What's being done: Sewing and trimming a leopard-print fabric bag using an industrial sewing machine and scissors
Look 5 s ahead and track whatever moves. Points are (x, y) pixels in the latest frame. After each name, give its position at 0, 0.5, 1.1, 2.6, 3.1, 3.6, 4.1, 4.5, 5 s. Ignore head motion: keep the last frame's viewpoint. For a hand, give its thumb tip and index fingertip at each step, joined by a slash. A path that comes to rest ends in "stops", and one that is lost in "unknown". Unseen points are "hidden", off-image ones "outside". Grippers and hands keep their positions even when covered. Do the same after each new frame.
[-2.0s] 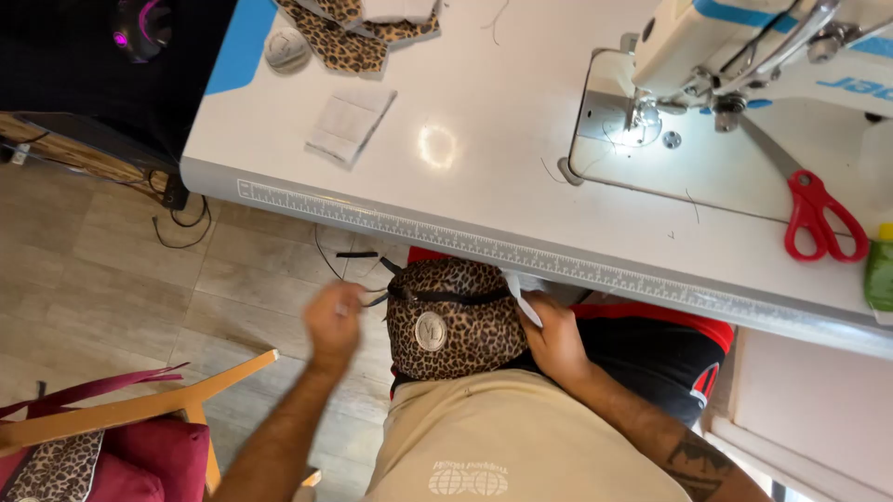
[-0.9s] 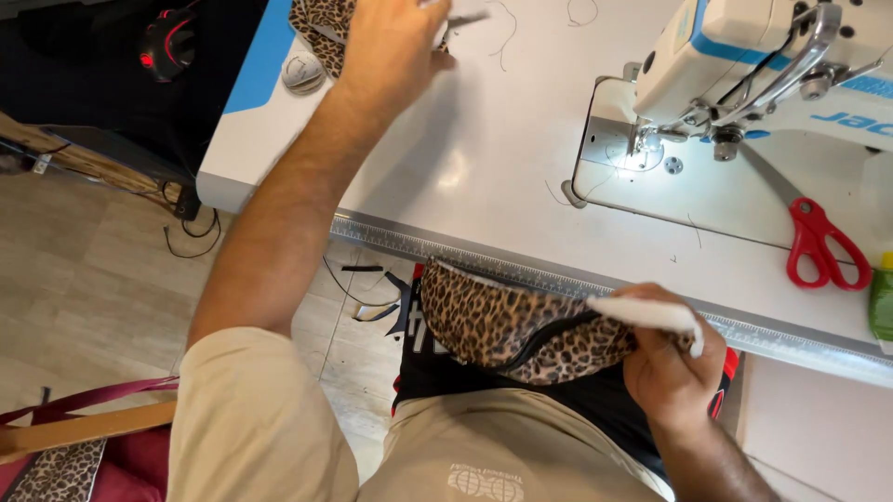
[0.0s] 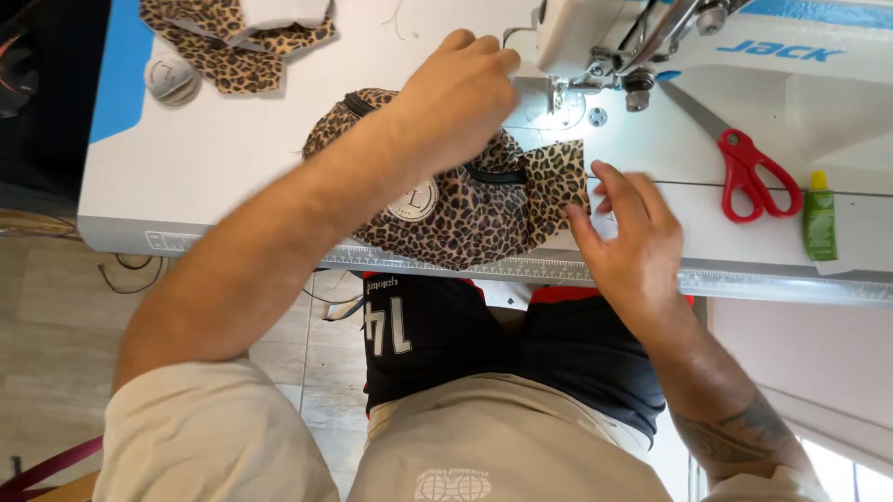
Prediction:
leopard-print zip bag: (446, 195) (437, 176) (457, 168) (449, 141) (439, 147) (457, 122) (455, 129) (451, 135) (449, 138)
left hand: (500, 141)/(500, 118) (511, 209)/(510, 165) (547, 111)/(535, 108) (518, 163)/(526, 143) (526, 150)/(525, 145) (521, 149)/(536, 135) (542, 183)/(543, 132) (551, 203)/(541, 122) (540, 189)/(544, 124)
right hand: (574, 202)/(594, 168) (553, 224)/(548, 199) (556, 226)/(556, 197) (546, 218)/(557, 190) (541, 193)/(550, 162) (559, 167)/(563, 151) (547, 174)/(564, 161) (545, 179)/(557, 158) (546, 175)/(552, 153)

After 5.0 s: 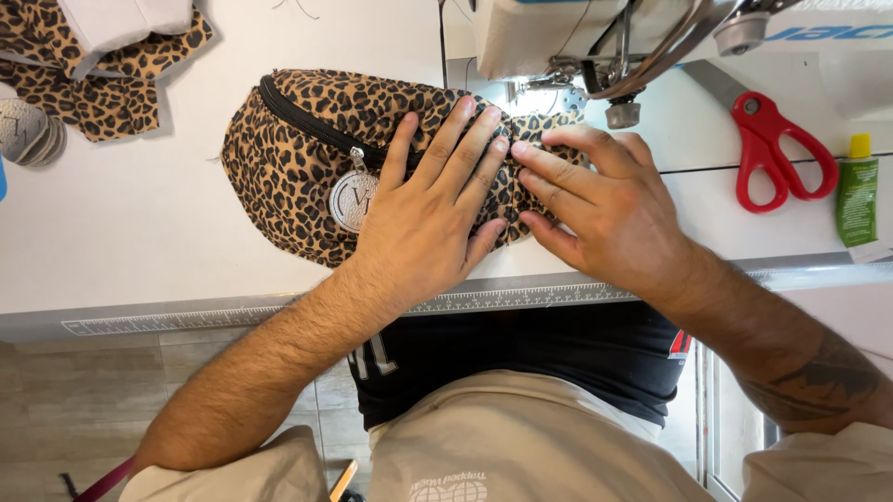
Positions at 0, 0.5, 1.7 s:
leopard-print zip bag: (388, 167) (393, 155) (396, 135)
left hand: (509, 222)/(505, 138) (513, 216)/(507, 130) (519, 190)/(506, 103)
right hand: (515, 205)/(520, 175) (519, 199)/(519, 172) (532, 183)/(529, 129)

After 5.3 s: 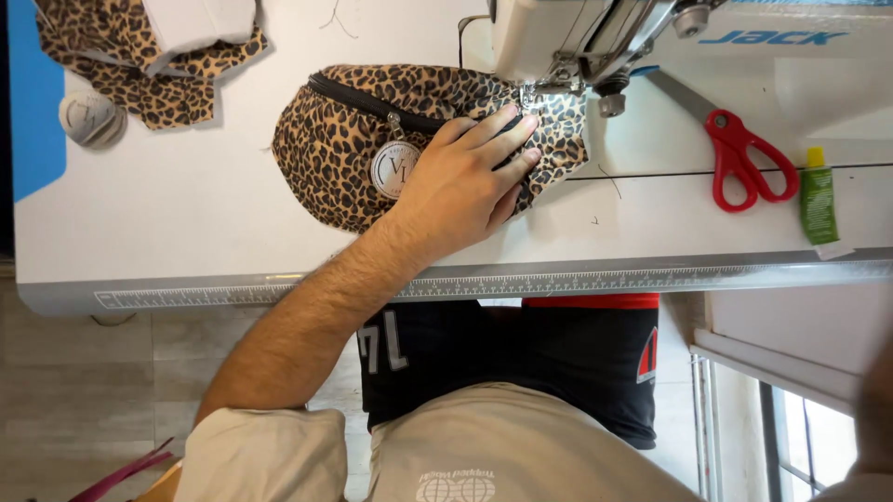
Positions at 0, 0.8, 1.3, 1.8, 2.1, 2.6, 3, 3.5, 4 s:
leopard-print zip bag: (421, 145) (422, 145) (419, 145) (418, 141) (420, 141) (426, 141) (424, 140) (417, 115) (419, 115)
left hand: (519, 183)/(536, 154) (521, 174)/(533, 150) (521, 176)/(531, 151) (521, 176)/(532, 150) (521, 177)/(532, 148) (516, 177)/(518, 147) (514, 180)/(515, 142) (510, 166)/(511, 119) (514, 154)/(529, 122)
right hand: (806, 204)/(815, 161) (564, 164)/(581, 115) (558, 165)/(581, 107) (555, 167)/(569, 126) (546, 178)/(548, 158) (541, 194)/(539, 178) (532, 213)/(529, 185) (529, 201)/(526, 161) (575, 171)/(586, 121)

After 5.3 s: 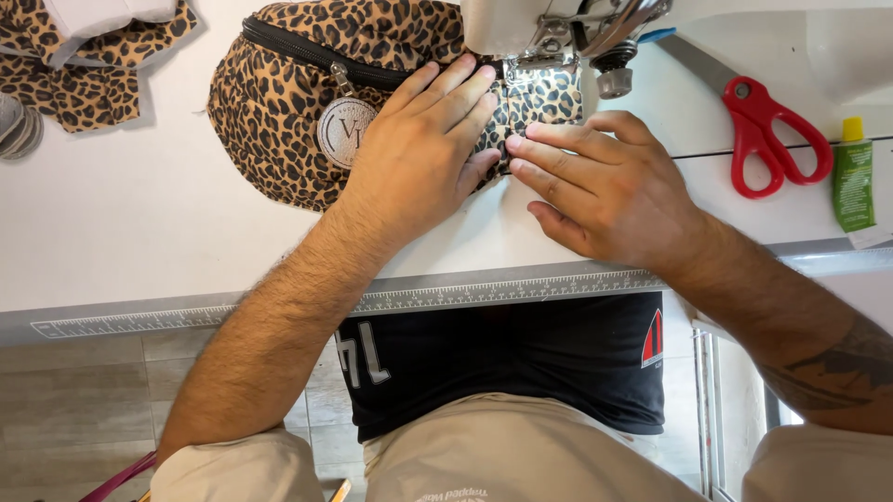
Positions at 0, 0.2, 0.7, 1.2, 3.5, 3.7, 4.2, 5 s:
leopard-print zip bag: (380, 103) (379, 92) (372, 65) (357, 46) (325, 254) (295, 271) (324, 277) (327, 302)
red-handled scissors: (744, 93) (744, 93) (744, 93) (744, 93) (744, 93) (741, 118) (697, 187) (437, 295)
left hand: (495, 154)/(495, 100) (495, 146)/(491, 89) (489, 118)/(485, 66) (491, 93)/(477, 52) (276, 191)/(267, 206) (219, 239)/(200, 277) (225, 257)/(213, 292) (258, 284)/(262, 290)
right hand: (524, 196)/(512, 165) (520, 193)/(512, 156) (525, 180)/(528, 120) (537, 162)/(532, 103) outside (762, 184)/(800, 130) (735, 247)/(708, 183) (463, 346)/(454, 316)

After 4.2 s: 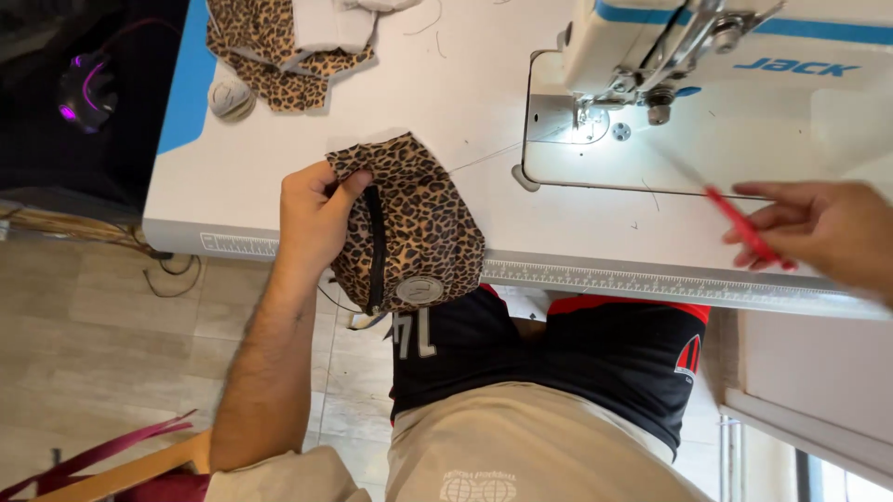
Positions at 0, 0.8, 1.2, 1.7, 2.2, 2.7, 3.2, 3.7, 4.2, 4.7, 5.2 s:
leopard-print zip bag: (409, 226) (414, 235) (446, 197) (484, 202) (469, 203) (473, 205) (466, 209) (466, 209) (472, 210) (469, 208) (469, 159)
red-handled scissors: (719, 198) (506, 232) (646, 260) (638, 282) (637, 260) (619, 213) (652, 205) (743, 150) stops
white fabric piece: (332, 25) (332, 25) (332, 25) (332, 25) (332, 25) (332, 25) (332, 25) (332, 25) (355, 27) (424, 133) (518, 276)
left hand: (365, 172)/(347, 198) (393, 182)/(389, 193) (505, 171)/(514, 169) (569, 194)/(584, 184) (580, 154)/(581, 155) (585, 152)/(589, 156) (567, 149)/(575, 148) (447, 296)/(454, 284) (343, 54)/(341, 22) unknown
right hand: (747, 242)/(728, 194) (520, 270)/(512, 257) (649, 307)/(633, 282) (640, 337)/(652, 274) (639, 307)/(651, 256) (630, 260)/(634, 218) (657, 261)/(674, 207) (761, 196)/(768, 167) (548, 265)/(554, 224) (540, 259)/(554, 216) (547, 247)/(522, 221)

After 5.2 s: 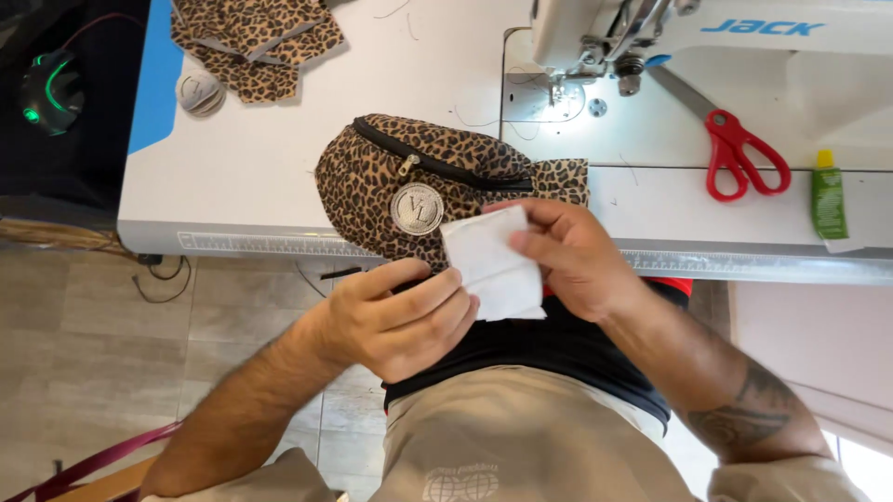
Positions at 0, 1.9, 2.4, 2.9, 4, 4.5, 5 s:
leopard-print zip bag: (444, 188) (444, 188) (444, 188) (444, 188) (453, 123) (488, 218) (462, 271)
white fabric piece: hidden hidden outside (388, 58) (491, 300) (508, 356) (479, 322)
white fabric piece: (494, 264) (645, 162) stops
left hand: (470, 300)/(466, 305) (354, 13)/(326, 7) unknown
right hand: (522, 233)/(498, 209) (670, 148)/(713, 112) (668, 171)/(695, 147) (669, 170)/(681, 154) (528, 279)/(520, 262) (551, 326)/(544, 324) (504, 292)/(508, 288)

